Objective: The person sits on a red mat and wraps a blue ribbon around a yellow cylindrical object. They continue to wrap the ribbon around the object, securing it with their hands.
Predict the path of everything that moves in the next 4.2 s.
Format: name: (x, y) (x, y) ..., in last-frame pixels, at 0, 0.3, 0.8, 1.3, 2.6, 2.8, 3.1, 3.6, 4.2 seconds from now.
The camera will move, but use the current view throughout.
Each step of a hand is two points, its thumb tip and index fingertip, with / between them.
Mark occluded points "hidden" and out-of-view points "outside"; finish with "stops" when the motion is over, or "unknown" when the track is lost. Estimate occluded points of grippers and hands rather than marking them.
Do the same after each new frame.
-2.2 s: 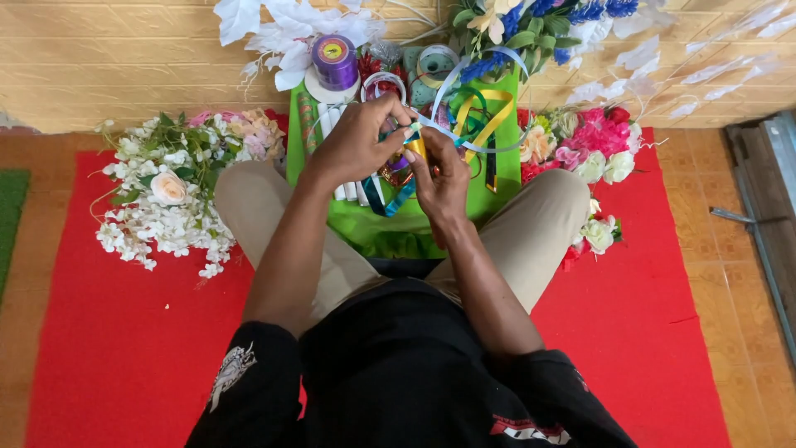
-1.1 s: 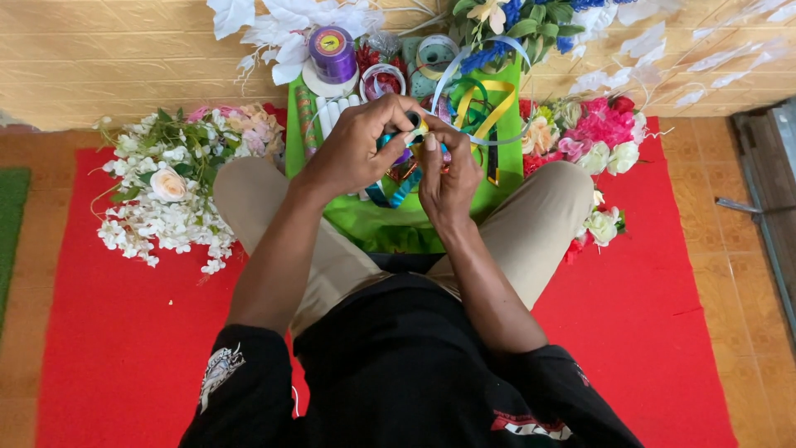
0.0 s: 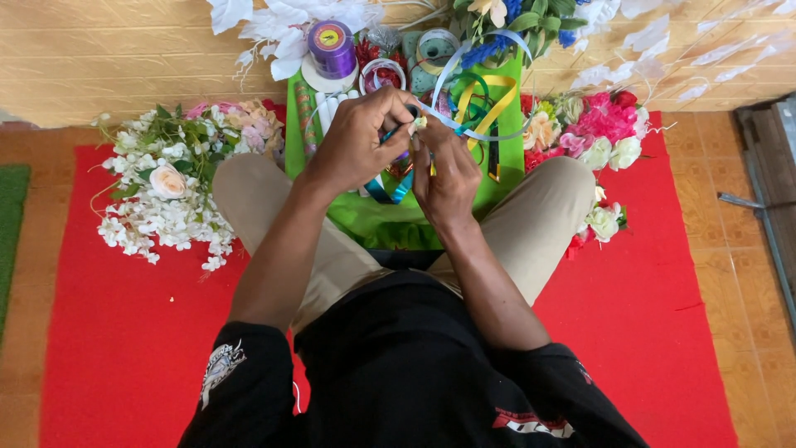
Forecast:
yellow and copper wrapped tube: (418, 129) (416, 140) (417, 140) (423, 144) (417, 143) (416, 145) (416, 147) (409, 153) (413, 144)
shiny teal-blue ribbon: (398, 193) (398, 195) (398, 197) (398, 196) (395, 187) (393, 189) (385, 192) (373, 191) (384, 179)
left hand: (407, 127)/(407, 124) (404, 127)/(407, 125) (403, 132)/(407, 127) (400, 128)/(408, 122) (401, 124)/(411, 120) (399, 123)/(407, 118) (397, 132)/(414, 107) (383, 140)/(408, 119) (384, 134)/(407, 110)
right hand: (418, 139)/(417, 136) (419, 142)/(420, 136) (416, 145)/(427, 123) (414, 153)/(435, 120) (406, 148)/(423, 112) (404, 149)/(421, 113) (406, 152)/(423, 116) (401, 162)/(416, 121) (411, 143)/(430, 114)

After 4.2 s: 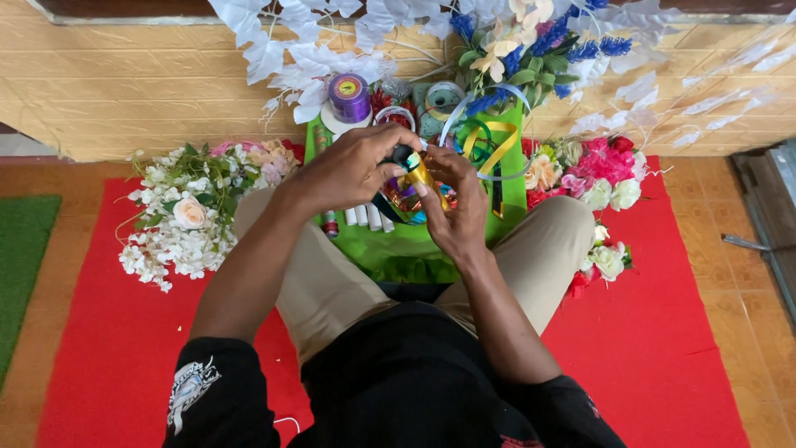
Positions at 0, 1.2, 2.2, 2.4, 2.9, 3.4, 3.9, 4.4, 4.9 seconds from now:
left hand: (396, 173)/(417, 153) (405, 175)/(424, 155) (397, 178)/(416, 155) (398, 176)/(417, 156) (404, 181)/(423, 160) (403, 181)/(419, 157) (399, 183)/(419, 161) stops
right hand: (419, 181)/(437, 156) (428, 185)/(434, 165) (416, 191)/(425, 165) (413, 187)/(428, 164) (422, 174)/(424, 174) (414, 182)/(413, 179) (407, 195)/(428, 166) (413, 201)/(426, 171) (412, 200)/(417, 170)

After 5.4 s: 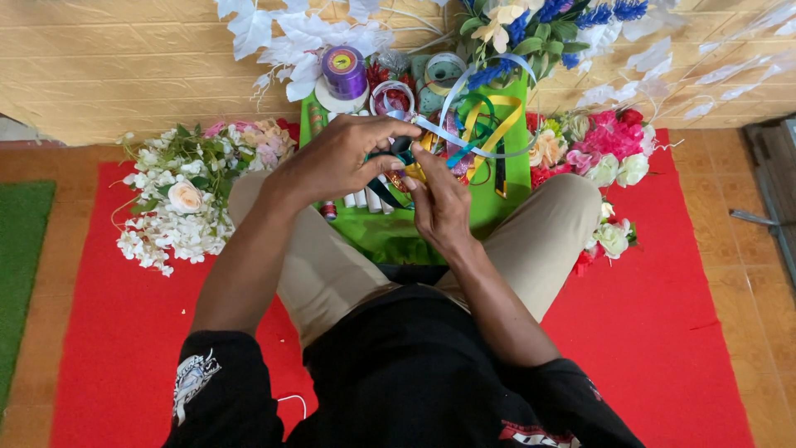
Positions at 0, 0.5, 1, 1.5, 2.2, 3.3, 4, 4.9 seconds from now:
yellow and copper wrapped tube: (415, 173) (419, 173) (426, 169) (426, 189) (423, 170) (429, 167) (427, 170) (416, 150)
shiny teal-blue ribbon: (387, 197) (387, 196) (392, 187) (391, 183) (385, 178) (382, 183) (379, 185) (354, 186)
left hand: (400, 163)/(423, 132) (405, 160)/(421, 129) (418, 153)/(418, 138) (416, 156)/(410, 142) (407, 149)/(398, 144) (403, 148)/(410, 123) (394, 156)/(399, 126) (379, 136)/(382, 114)
right hand: (408, 177)/(412, 146) (403, 182)/(434, 137) (413, 174)/(425, 144) (416, 174)/(419, 144) (406, 188)/(416, 145) (419, 177)/(429, 165) (418, 180)/(424, 167) (411, 177)/(416, 149)

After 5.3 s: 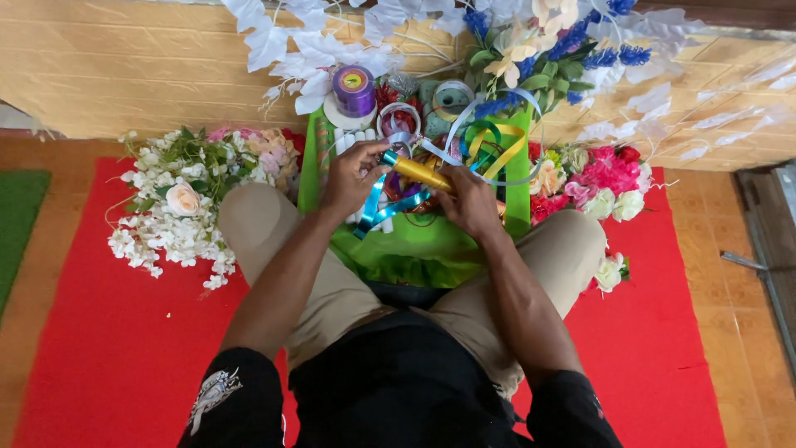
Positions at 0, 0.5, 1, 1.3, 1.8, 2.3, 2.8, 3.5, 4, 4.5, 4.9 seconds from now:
yellow and copper wrapped tube: (429, 177) (429, 177) (432, 179) (433, 178) (434, 181) (432, 180) (433, 181) (421, 195) (426, 186) (417, 193) (418, 200)
shiny teal-blue ribbon: (368, 218) (366, 223) (370, 232) (376, 233) (377, 234) (375, 230) (378, 228) (379, 218) stops
left hand: (388, 166)/(388, 145) (389, 177)/(375, 170) (389, 182)/(382, 174) (386, 179)/(377, 155) (391, 183)/(390, 156) (387, 181)/(374, 161) (385, 178)/(383, 171) (380, 176)/(382, 179) stops
right hand: (433, 194)/(438, 174) (432, 193)/(437, 173) (439, 191)/(442, 175) (440, 192)/(444, 175) (440, 196)/(442, 178) (435, 194)/(440, 176) (432, 195)/(436, 180) (422, 215)/(421, 207) (420, 202)/(423, 195) (420, 206)/(417, 195) (423, 199)/(415, 198)

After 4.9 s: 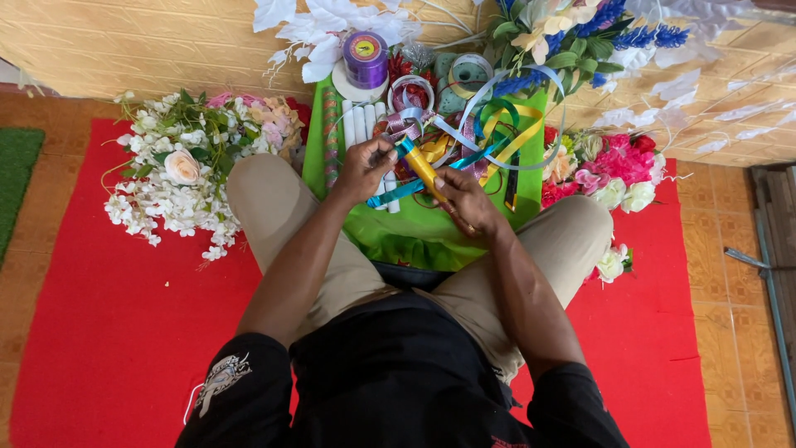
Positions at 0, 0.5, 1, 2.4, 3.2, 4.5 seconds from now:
yellow and copper wrapped tube: (430, 179) (433, 176) (429, 177) (425, 199) (402, 159) (406, 158)
left hand: (394, 155)/(394, 158) (399, 156)/(396, 160) (403, 159)/(395, 156) (398, 162)/(401, 161) (365, 129)/(370, 134) (366, 127)/(369, 135)
right hand: (436, 178)/(427, 177) (429, 187)/(427, 178) (430, 187)/(425, 182) (427, 195)/(415, 195) (420, 199)/(423, 182) (428, 184)/(423, 197)

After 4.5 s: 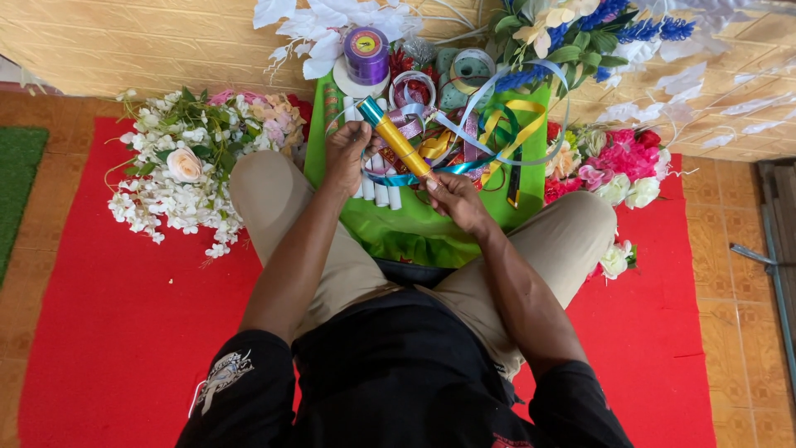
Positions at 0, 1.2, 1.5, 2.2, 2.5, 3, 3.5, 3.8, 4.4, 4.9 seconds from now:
right hand: (430, 180)/(425, 193) (426, 182)/(420, 191) (422, 187)/(425, 183) (426, 187)/(416, 203) (426, 186)/(415, 205) (414, 194)/(420, 193) (424, 187)/(419, 203) (421, 191)/(414, 188) (427, 184)/(423, 194) (425, 182)/(415, 194)

